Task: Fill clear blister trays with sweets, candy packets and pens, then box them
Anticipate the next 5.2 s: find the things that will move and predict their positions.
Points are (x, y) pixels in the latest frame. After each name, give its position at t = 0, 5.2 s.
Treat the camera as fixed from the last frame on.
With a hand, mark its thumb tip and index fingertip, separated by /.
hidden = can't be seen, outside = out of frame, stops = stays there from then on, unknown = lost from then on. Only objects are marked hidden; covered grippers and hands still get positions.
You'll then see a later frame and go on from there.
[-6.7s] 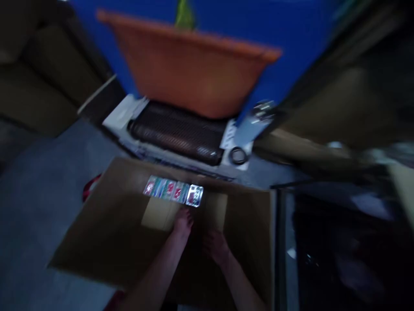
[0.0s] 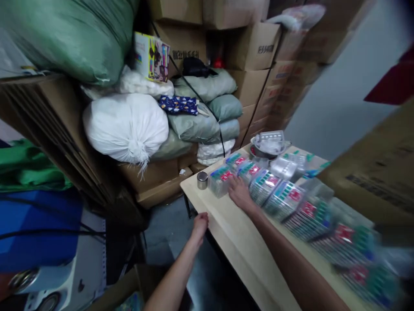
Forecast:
stack of clear candy blister trays: (221, 181) (148, 305)
left hand: (209, 215)/(209, 214) outside
right hand: (229, 188)/(228, 178) (171, 290)/(167, 289)

